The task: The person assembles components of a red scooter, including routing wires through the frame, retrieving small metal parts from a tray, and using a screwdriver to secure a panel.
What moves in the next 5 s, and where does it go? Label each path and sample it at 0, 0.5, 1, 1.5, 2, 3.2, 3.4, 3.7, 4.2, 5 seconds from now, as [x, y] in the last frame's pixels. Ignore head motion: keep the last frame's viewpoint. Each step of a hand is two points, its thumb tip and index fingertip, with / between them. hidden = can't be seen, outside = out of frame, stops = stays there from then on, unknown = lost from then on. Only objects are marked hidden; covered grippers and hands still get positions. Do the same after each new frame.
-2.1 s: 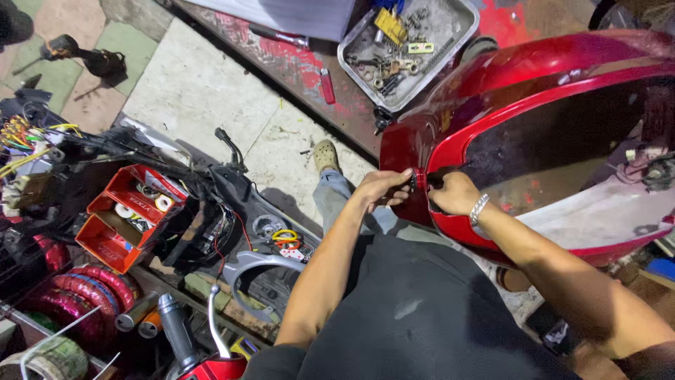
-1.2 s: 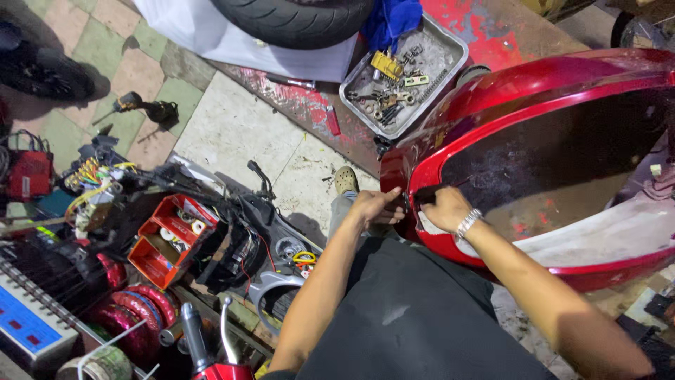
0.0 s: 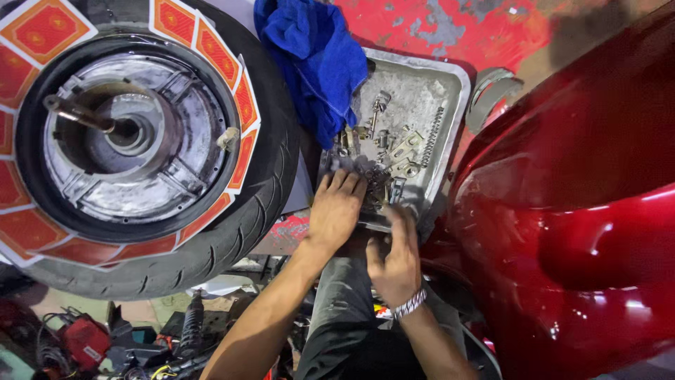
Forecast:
yellow block with metal parts: [335, 179] [316, 207] [330, 197] [344, 188] [380, 253] [388, 287] [387, 287] [387, 286] [386, 285] [382, 279]
bunch of metal brackets: [378, 182] [378, 182] [378, 182] [378, 182] [378, 182] [394, 186] [397, 187] [343, 211] [344, 247] [399, 204]
left hand: [358, 197]/[362, 178] [373, 169]/[372, 160] [380, 204]/[372, 197] [355, 204]/[356, 171] [384, 260]/[379, 232] [397, 219]/[411, 174] [395, 206]/[392, 175] [360, 224]/[343, 205] [351, 262]/[345, 239] [380, 192]/[381, 162]
right hand: [373, 241]/[384, 208] [393, 188]/[402, 167] [406, 216]/[396, 207] [421, 217]/[400, 228] [408, 228]/[382, 221] [427, 243]/[395, 253] [424, 242]/[393, 252] [426, 242]/[396, 253] [426, 241]/[391, 250] [423, 234]/[390, 240]

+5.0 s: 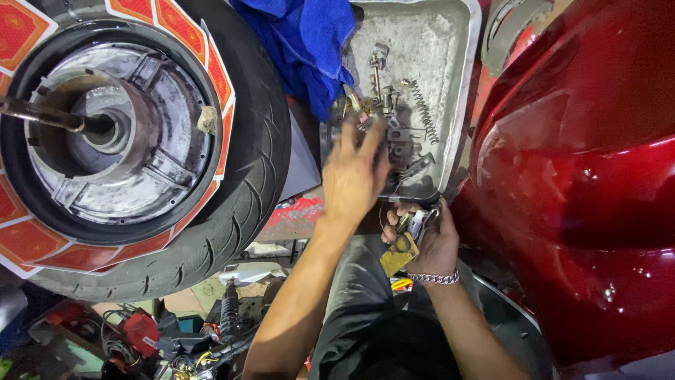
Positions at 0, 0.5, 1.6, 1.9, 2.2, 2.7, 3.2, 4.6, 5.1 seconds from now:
blue cloth: [301, 47] [301, 47] outside outside outside outside outside hidden hidden
metal parts tray: [401, 100] [401, 100] [408, 94] [407, 91] [399, 116] [356, 247] hidden hidden hidden
yellow block with metal parts: [400, 253] [400, 248] [385, 165] [385, 165] [385, 165] [385, 165] hidden hidden hidden
left hand: [387, 157]/[383, 121] [369, 191]/[370, 168] [303, 43]/outside [338, 116]/[316, 75] [341, 171]/[317, 129] outside/[272, 365] outside outside outside
right hand: [442, 199]/[403, 210] [448, 195]/[405, 206] [420, 156]/[429, 136] [417, 163]/[431, 143] [411, 192]/[430, 165] [317, 367]/[310, 343] outside outside outside

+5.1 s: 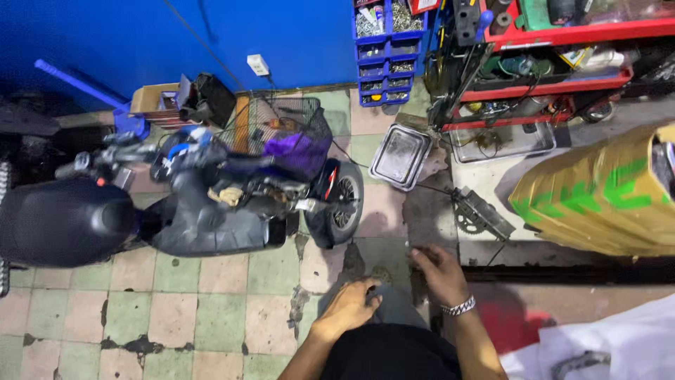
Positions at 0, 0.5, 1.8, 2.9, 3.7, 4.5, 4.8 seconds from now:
left hand: [379, 298]/[377, 283] [362, 126]/[357, 117] [379, 62]/[377, 54] [379, 78]/[378, 71] [373, 58]/[375, 48] [374, 57]/[374, 50] [373, 65]/[373, 59]
right hand: [414, 255]/[411, 249] [413, 115]/[410, 117] [388, 102]/[387, 100] [395, 88]/[393, 88] [389, 89]/[386, 90] stops

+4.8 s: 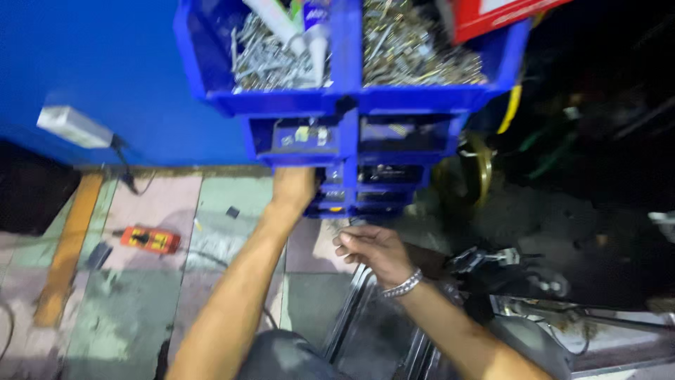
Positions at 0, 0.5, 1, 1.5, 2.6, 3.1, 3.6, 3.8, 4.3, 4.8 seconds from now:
left hand: [315, 162]/[316, 149] [350, 241]/[352, 219] unknown
right hand: [347, 236]/[342, 232] [364, 237]/[351, 233] unknown

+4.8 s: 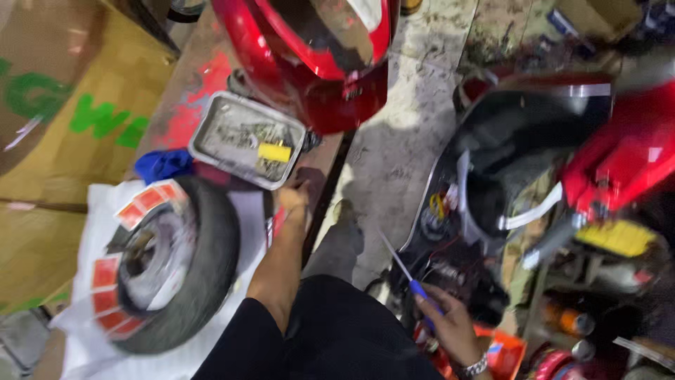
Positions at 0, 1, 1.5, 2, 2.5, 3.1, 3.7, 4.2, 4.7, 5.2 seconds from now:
red scooter body panel: [311, 53] [311, 53] [311, 53] [311, 53] outside [303, 3] outside outside stops
blue-handled screwdriver: [409, 278] [318, 36] outside [379, 126] [410, 164] [401, 160] [395, 153] [396, 153] [396, 150] [384, 155]
small metal screw clip: hidden [327, 13] outside outside hidden hidden hidden hidden hidden hidden
left hand: [310, 178]/[303, 177] [338, 2]/outside outside [391, 135]/[390, 131] [423, 173]/[430, 169] [414, 168]/[423, 162] [404, 164]/[416, 159] [403, 164]/[411, 162] [404, 162]/[418, 160] [389, 164]/[401, 164]
right hand: [418, 297]/[414, 286] [339, 12]/[341, 24] outside outside [342, 91]/[340, 96] [346, 101]/[348, 104] [346, 100]/[347, 100] [344, 91]/[343, 94] stops

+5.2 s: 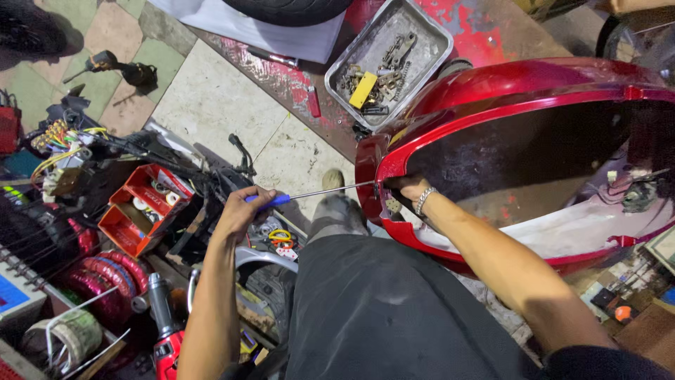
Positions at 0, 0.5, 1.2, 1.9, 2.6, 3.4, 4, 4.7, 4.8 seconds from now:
left hand: [273, 194]/[271, 206] [272, 197]/[272, 193] [276, 203]/[277, 192] [273, 196]/[277, 207] [274, 196]/[277, 194] [271, 201]/[274, 185] [277, 200]/[279, 193] [275, 194]/[282, 210] [276, 195]/[282, 196]
right hand: [386, 181]/[386, 178] [393, 184]/[395, 187] [391, 179]/[392, 185] [390, 178]/[391, 185] [389, 174]/[388, 180] [393, 178]/[394, 177] [389, 180]/[394, 183] [392, 178]/[393, 184] [395, 183]/[397, 191]

